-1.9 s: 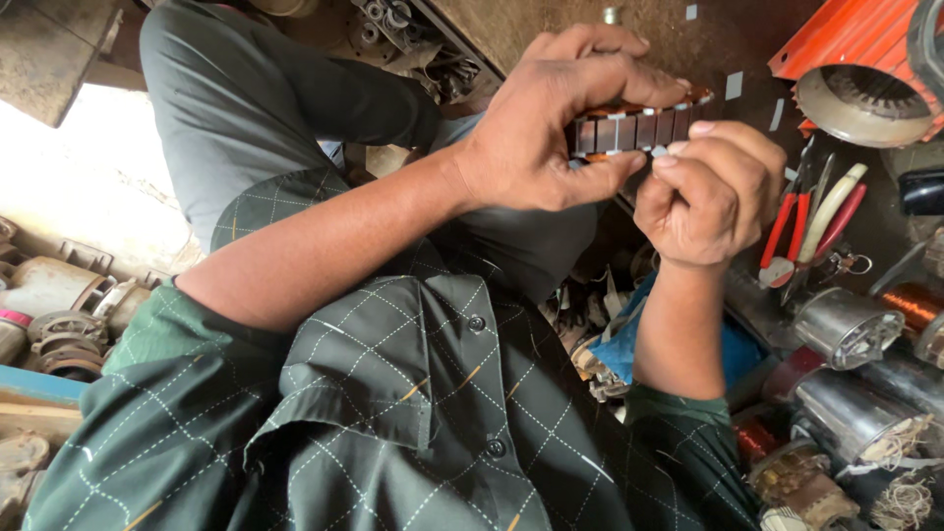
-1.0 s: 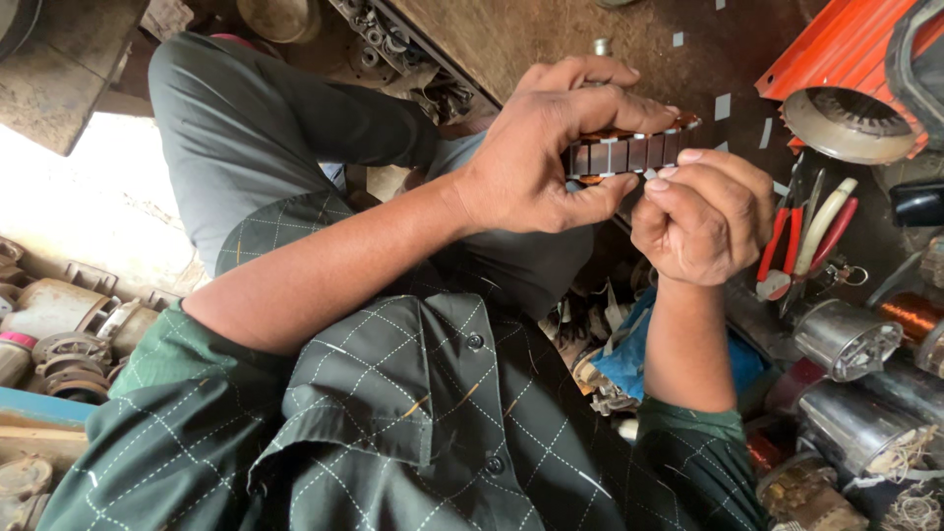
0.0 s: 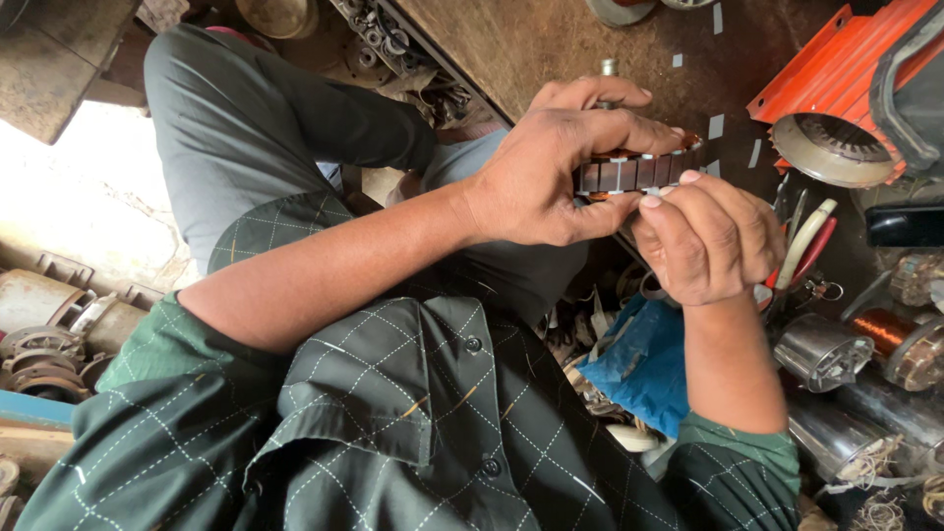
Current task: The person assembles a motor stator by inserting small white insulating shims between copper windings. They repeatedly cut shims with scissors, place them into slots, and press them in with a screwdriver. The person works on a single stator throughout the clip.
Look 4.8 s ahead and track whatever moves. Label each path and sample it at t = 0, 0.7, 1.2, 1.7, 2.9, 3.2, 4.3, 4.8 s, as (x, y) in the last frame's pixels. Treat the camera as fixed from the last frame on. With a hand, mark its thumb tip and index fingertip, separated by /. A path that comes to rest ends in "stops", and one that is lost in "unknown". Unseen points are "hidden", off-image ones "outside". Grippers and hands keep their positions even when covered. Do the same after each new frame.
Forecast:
copper-wound motor stator: (634, 173) (636, 170) (641, 166) (639, 167) (622, 178) (620, 180) (622, 176) (611, 177)
small white insulating shim: (652, 192) (654, 188) (660, 183) (657, 184) (639, 202) (634, 203) (638, 195) (624, 195)
left hand: (619, 208)/(665, 148) (623, 206)/(669, 142) (628, 207)/(674, 131) (628, 206)/(671, 129) (603, 227)/(659, 143) (601, 228)/(656, 151) (612, 209)/(652, 149) (599, 217)/(640, 153)
right hand: (655, 192)/(651, 195) (668, 195)/(660, 191) (663, 179)/(663, 186) (658, 174)/(658, 182) (652, 215)/(675, 184) (640, 213)/(660, 191) (639, 198)/(658, 189) (632, 197)/(646, 189)

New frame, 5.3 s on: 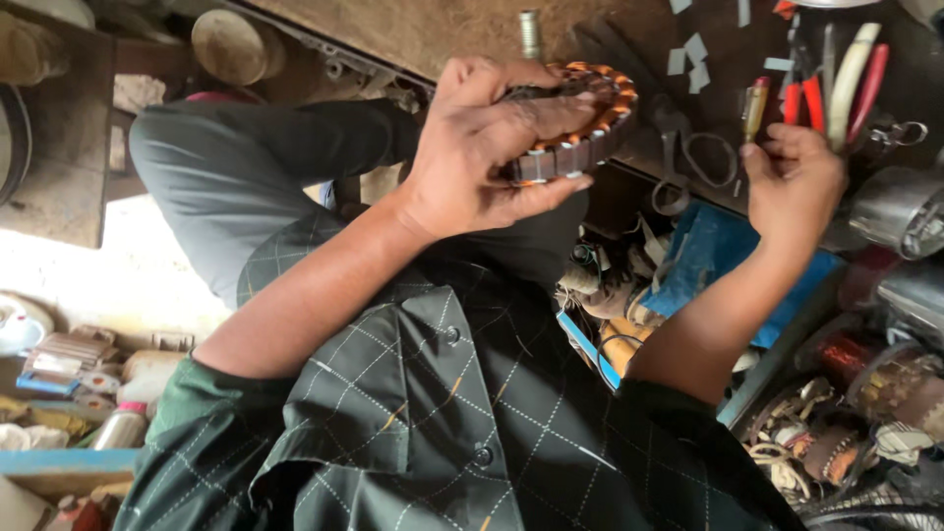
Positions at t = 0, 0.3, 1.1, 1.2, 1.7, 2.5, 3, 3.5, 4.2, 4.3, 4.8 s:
yellow-handled screwdriver: (754, 118) (801, 109) (747, 62) (748, 66) (755, 77) (734, 111) (726, 110) (754, 54) (746, 58) (748, 58) (758, 54)
left hand: (577, 184)/(577, 111) (579, 187)/(578, 113) (586, 175)/(587, 95) (587, 171)/(589, 93) (589, 182)/(599, 100) (585, 161)/(590, 75) (590, 157)/(589, 80) (586, 166)/(591, 83) (595, 172)/(588, 85) stops
right hand: (747, 140)/(771, 118) (783, 128)/(799, 109) (664, 100)/(701, 54) (664, 101)/(703, 56) (661, 110)/(706, 73) (618, 96)/(681, 85) (620, 92)/(668, 94) (687, 69)/(729, 28) (662, 85)/(711, 44) stops

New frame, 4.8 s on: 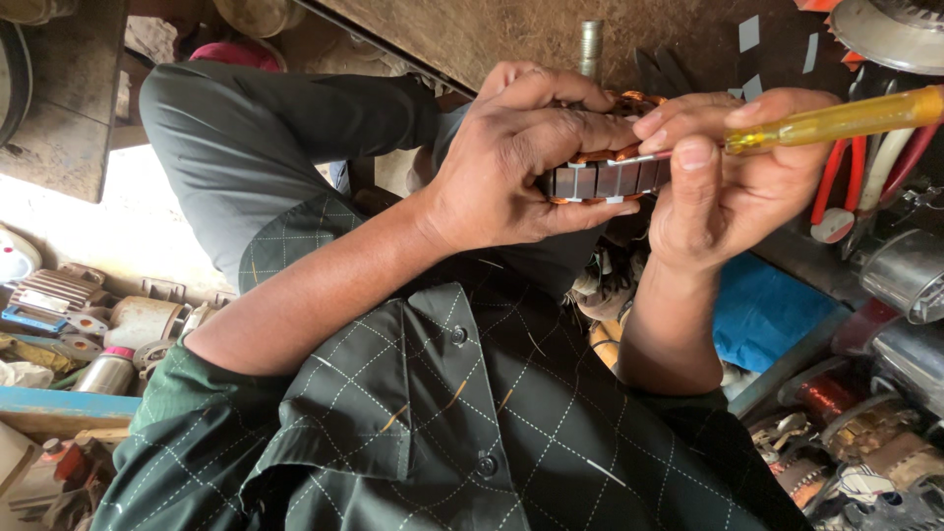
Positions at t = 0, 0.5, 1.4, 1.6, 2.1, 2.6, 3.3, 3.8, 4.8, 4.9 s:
copper-wound motor stator: (608, 165) (609, 163) (614, 173) (611, 170) (604, 176) (597, 180) (594, 183) (592, 182) (595, 192) (595, 195)
yellow-handled screwdriver: (797, 131) (807, 113) (809, 133) (809, 130) (798, 129) (726, 167) (730, 166) (726, 169) (725, 187) (724, 187)
left hand: (617, 213)/(624, 133) (620, 212)/(624, 131) (618, 230)/(629, 141) (615, 230)/(625, 141) (610, 225)/(620, 146) (591, 234)/(612, 151) (593, 237)/(618, 158) (594, 233)/(619, 153) (593, 242)/(616, 164) (595, 245)/(617, 170)
right hand: (692, 141)/(750, 110) (697, 127)/(744, 107) (713, 143)/(765, 116) (711, 144)/(762, 112) (695, 142)/(749, 114) (688, 178)/(720, 141) (689, 171)/(712, 146) (678, 170)/(706, 147) (674, 186)/(707, 163) (673, 186)/(706, 163)

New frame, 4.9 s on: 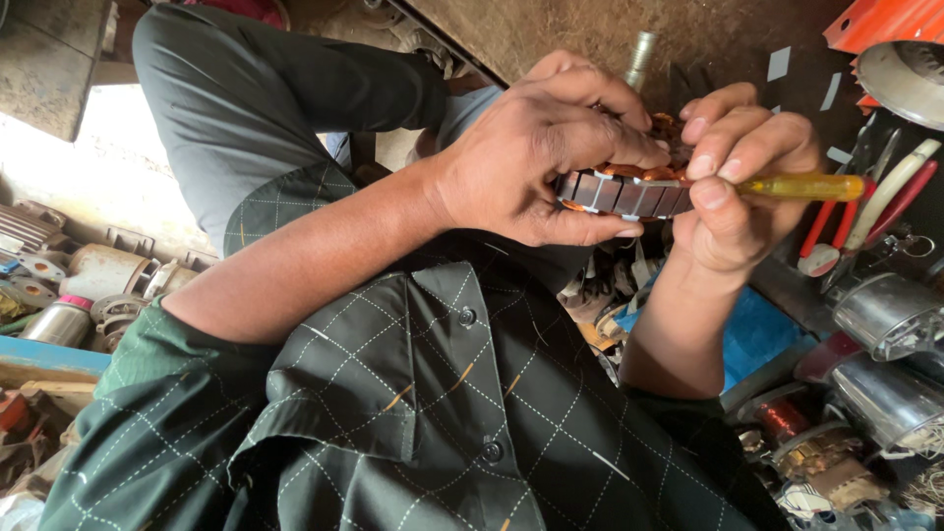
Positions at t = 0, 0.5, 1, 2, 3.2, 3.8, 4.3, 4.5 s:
copper-wound motor stator: (628, 183) (626, 182) (630, 183) (592, 130) (608, 144) (612, 162) (618, 176) (603, 171)
yellow-handled screwdriver: (764, 186) (765, 183) (764, 188) hidden hidden (772, 233) stops
left hand: (621, 235)/(655, 159) (619, 234)/(655, 159) (629, 233)/(658, 165) (603, 173)/(617, 77) (600, 174)/(616, 116) (586, 197)/(602, 134) (601, 208)/(610, 147) (592, 202)/(594, 150)
right hand: (704, 183)/(738, 163) (695, 184)/(732, 164) (698, 185)/(734, 168) (656, 71)/(664, 61) (735, 227)/(795, 206) (620, 191)/(643, 132) (607, 199)/(643, 139) (596, 214)/(627, 151)

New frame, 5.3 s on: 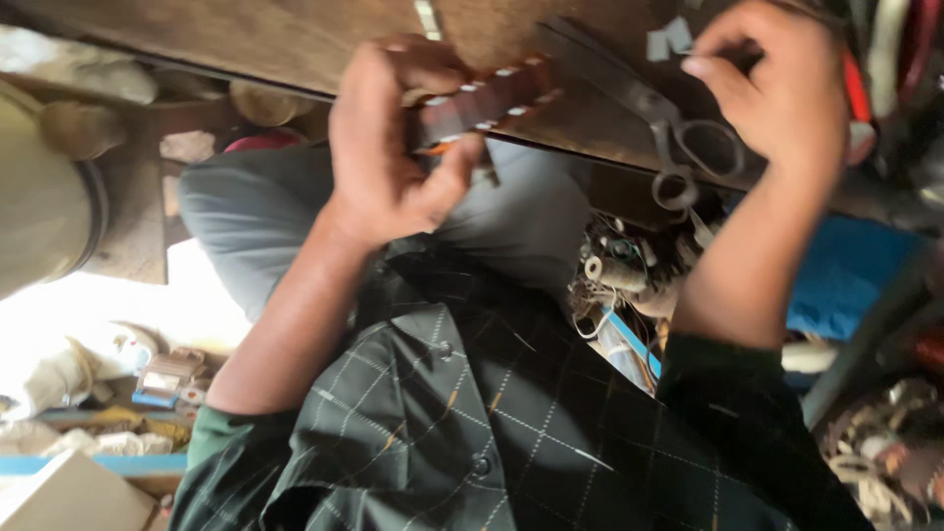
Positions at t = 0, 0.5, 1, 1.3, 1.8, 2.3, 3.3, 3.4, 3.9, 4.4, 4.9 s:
copper-wound motor stator: (484, 103) (486, 94) (485, 89) (474, 97) (482, 99) (492, 86) (485, 107) (485, 107) (484, 90) (503, 89) (514, 77)
small white insulating shim: (690, 53) (506, 88) (507, 73) (519, 75) (513, 88) (511, 107) (538, 87) (539, 86) (551, 101) (543, 85) (555, 84)
large metal scissors: (656, 115) (656, 115) (656, 115) (656, 115) (656, 115) (656, 115) hidden hidden hidden (653, 97) (651, 136)
left hand: (477, 137)/(444, 84) (494, 134)/(460, 65) (496, 130)/(466, 67) (490, 145)/(465, 62) (491, 145)/(474, 73) (496, 153)/(506, 102) (478, 146)/(485, 96) (480, 146)/(485, 97) (491, 141)/(453, 34) (534, 98)/(519, 90) (542, 100)/(533, 91)
right hand: (696, 59)/(711, 46) (517, 93)/(518, 99) (522, 101)/(515, 92) (541, 112)/(534, 89) (520, 117)/(522, 96) (519, 129)/(521, 114) (568, 116)/(565, 90) (567, 112)/(565, 90) (583, 96)/(576, 77) (677, 93)/(697, 78) (674, 202)/(684, 185)

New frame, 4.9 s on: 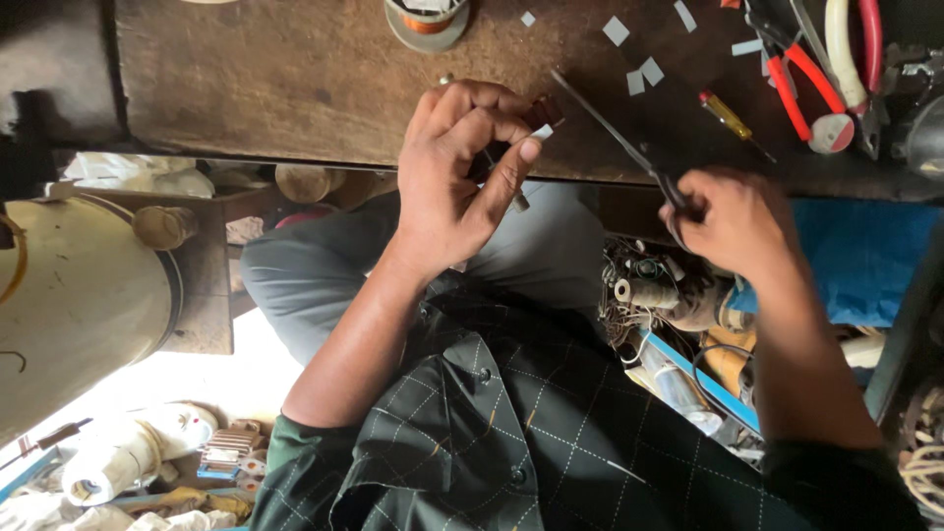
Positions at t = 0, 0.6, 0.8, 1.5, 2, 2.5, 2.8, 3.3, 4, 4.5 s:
copper-wound motor stator: (509, 133) (490, 144) (486, 145) (488, 141) (481, 157) (492, 126) (493, 137) (485, 141) (498, 135) (508, 137)
large metal scissors: (645, 158) (571, 205) (569, 207) (589, 170) (623, 99) (597, 97) (575, 95) (516, 89) stops
left hand: (534, 146)/(525, 141) (522, 142)/(516, 139) (522, 138)/(514, 136) (520, 151)/(514, 144) (520, 173)/(519, 160) (535, 147)/(538, 126) (538, 154)/(536, 132) (501, 176)/(477, 100) (518, 170)/(496, 109) (525, 169)/(507, 107)
right hand: (677, 213)/(684, 195) (601, 295)/(587, 263) (597, 290)/(587, 262) (587, 250)/(599, 242) (639, 159)/(661, 131) (549, 105)/(539, 79) (576, 108)/(579, 102) (549, 137)/(561, 136) (529, 144)/(538, 143) (536, 147)/(541, 152)

